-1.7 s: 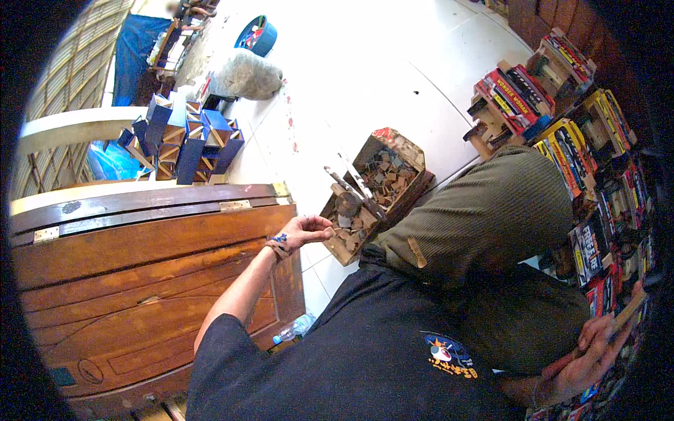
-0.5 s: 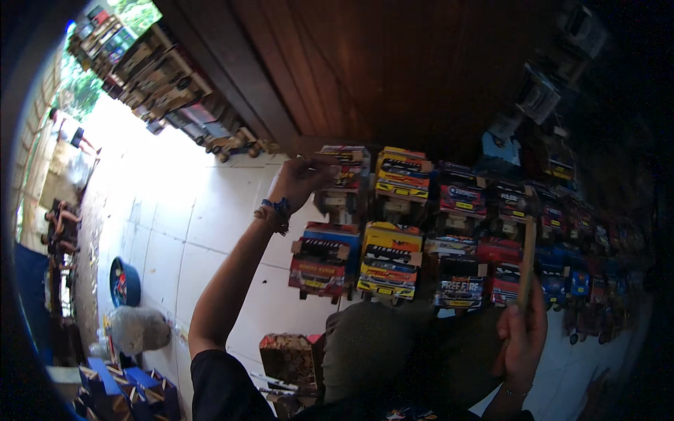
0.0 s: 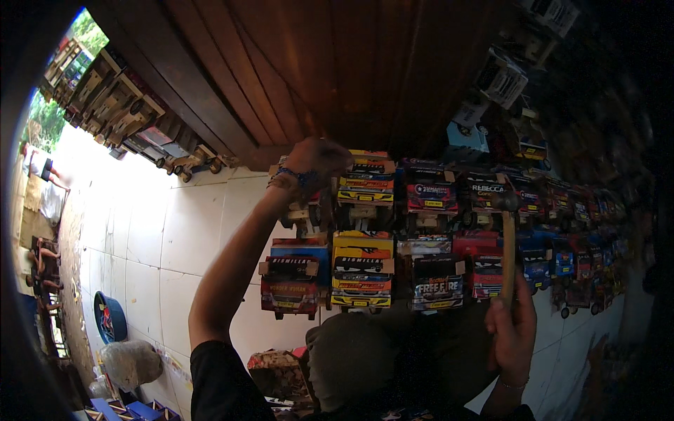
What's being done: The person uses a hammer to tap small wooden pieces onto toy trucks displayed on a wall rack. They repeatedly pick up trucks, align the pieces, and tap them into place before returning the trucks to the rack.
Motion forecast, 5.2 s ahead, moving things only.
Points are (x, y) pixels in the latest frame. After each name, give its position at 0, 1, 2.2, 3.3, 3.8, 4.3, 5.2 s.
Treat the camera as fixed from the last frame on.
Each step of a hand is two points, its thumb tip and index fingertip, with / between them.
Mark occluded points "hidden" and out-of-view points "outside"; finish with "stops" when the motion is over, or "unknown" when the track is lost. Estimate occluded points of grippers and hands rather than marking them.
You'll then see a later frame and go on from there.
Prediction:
wooden-handled hammer: (509, 268) (404, 180) (396, 176) (424, 209) (414, 210) (405, 250) (493, 283)
small wooden piece: hidden hidden hidden hidden outside (308, 412) (279, 236)
left hand: (352, 161)/(347, 158) (348, 162)/(347, 158) (346, 160)/(345, 158) outside outside (304, 420)/(282, 392) (269, 243)/(271, 230)
right hand: (498, 299)/(510, 266) (420, 212)/(415, 175) (419, 215)/(403, 176) (443, 234)/(427, 201) (443, 246)/(426, 209) (433, 281)/(413, 239) (488, 328)/(500, 284)

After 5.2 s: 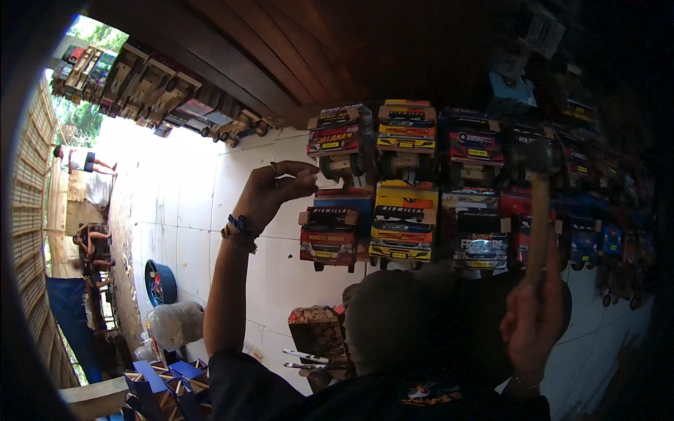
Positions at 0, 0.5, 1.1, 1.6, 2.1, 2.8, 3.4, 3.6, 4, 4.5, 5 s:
wooden-handled hammer: (537, 232) (460, 254) (451, 258) (443, 255) (433, 259) (448, 266) (446, 262) (438, 257) (455, 267) (455, 269) (452, 260)
small wooden piece: (319, 177) (375, 215) (378, 212) stops
left hand: (308, 183)/(310, 171) (369, 213)/(370, 206) (370, 214)/(371, 205) (371, 213)/(374, 202) (374, 212)/(376, 203) stops
right hand: (529, 283)/(544, 235) (460, 289)/(473, 248) (453, 294)/(463, 256) (447, 293)/(454, 253) (449, 300)/(442, 268) (455, 300)/(450, 269) (451, 302)/(448, 264) (455, 301)/(448, 261) stops

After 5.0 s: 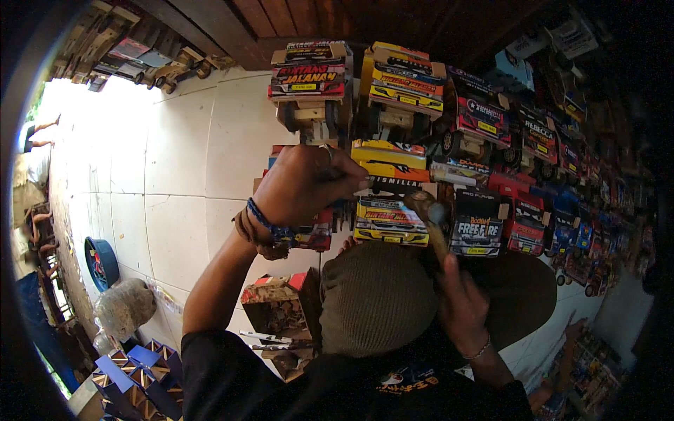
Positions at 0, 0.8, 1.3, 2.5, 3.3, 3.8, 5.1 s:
wooden-handled hammer: (440, 247) hidden hidden (593, 204) (551, 251) (489, 276) (479, 276)
left hand: (358, 188)/(359, 181) (353, 179)/(348, 165) (308, 389)/(306, 389) (312, 311)/(310, 295) (454, 213)/(463, 197) (454, 208)/(452, 195) (455, 205)/(449, 199)
right hand: (439, 289)/(441, 256) (567, 260)/(598, 220) (560, 238)/(575, 196) (581, 248)/(600, 199) (532, 295)/(553, 254) (476, 311)/(495, 278) (465, 308)/(486, 277)

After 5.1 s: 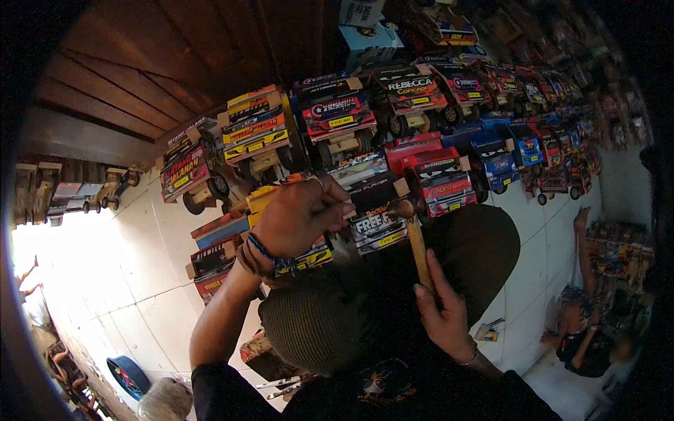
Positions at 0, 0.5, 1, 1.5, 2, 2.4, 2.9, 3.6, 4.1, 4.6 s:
wooden-handled hammer: (419, 256) (420, 251) (402, 251) (406, 255) (561, 189) (540, 173) (514, 156) (493, 150) (489, 141) (501, 150)
small wooden piece: hidden hidden hidden hidden hidden hidden hidden hidden (426, 186) (409, 187)
small wooden piece: hidden hidden hidden hidden hidden hidden hidden hidden (448, 178) (467, 180)
left hand: (348, 209)/(343, 205) (348, 208)/(343, 204) (346, 208)/(343, 205) (346, 208)/(342, 207) (321, 217)/(310, 204) (314, 414)/(321, 413) (346, 383)/(339, 383) (262, 409)/(264, 407) (421, 163)/(417, 166) (406, 175)/(403, 160)
right hand: (419, 292)/(428, 253) (418, 288)/(429, 252) (414, 295)/(416, 262) (410, 294)/(418, 262) (530, 228)/(562, 188) (531, 186)/(528, 164) (515, 203)/(523, 161) (495, 213)/(500, 152) (471, 209)/(460, 166) (483, 183)/(466, 178)

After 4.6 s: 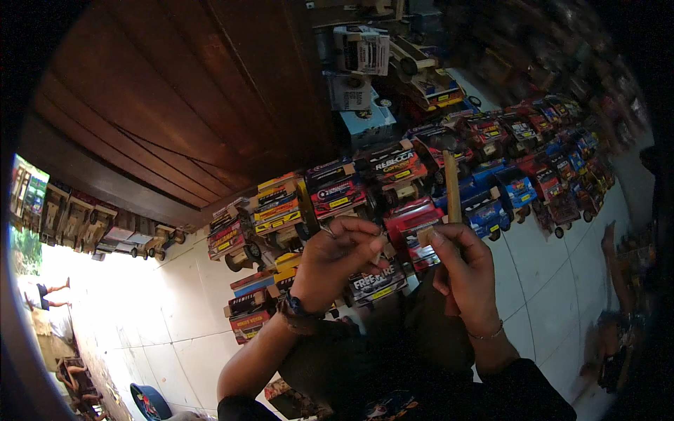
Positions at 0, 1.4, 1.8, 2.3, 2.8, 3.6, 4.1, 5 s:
wooden-handled hammer: (454, 205) (514, 246) (500, 251) (478, 257) (454, 265) (455, 265) (455, 268) (456, 258)
small wooden piece: (379, 248) (407, 233) (405, 238) (403, 237) (406, 239) stops
left hand: (373, 240)/(376, 228) (410, 219)/(408, 216) (407, 234)/(401, 230) stops
right hand: (437, 237)/(428, 235) (486, 276)/(496, 255) (476, 284)/(486, 262) (458, 297)/(469, 268) (456, 300)/(466, 264) (459, 300)/(466, 266) (457, 301)/(464, 268) (455, 291)/(470, 253)

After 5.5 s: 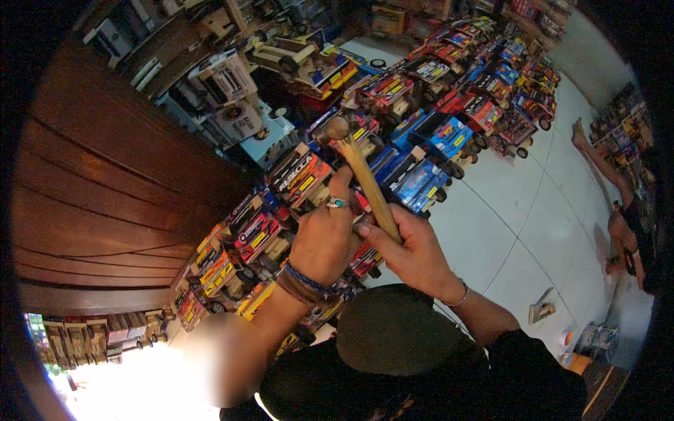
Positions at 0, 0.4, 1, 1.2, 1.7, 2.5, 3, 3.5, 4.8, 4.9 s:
wooden-handled hammer: (373, 193) (426, 173) (465, 203) (463, 201) (452, 202) (437, 198) (452, 188) (446, 190) (461, 199) (458, 201)
small wooden piece: (359, 224) (391, 199) (388, 188) stops
left hand: (360, 225)/(347, 171) (389, 198)/(389, 185) (388, 185)/(383, 181) (389, 185)/(384, 180) (393, 182)/(388, 178) (394, 182)/(389, 176) (392, 182)/(388, 176) stops
right hand: (366, 228)/(369, 219) (418, 199)/(413, 184) (455, 225)/(462, 204) (456, 224)/(465, 196) (458, 229)/(460, 194) (458, 232)/(454, 195) (460, 225)/(463, 189) (461, 228)/(460, 191) (464, 230)/(472, 195) (462, 232)/(469, 196)

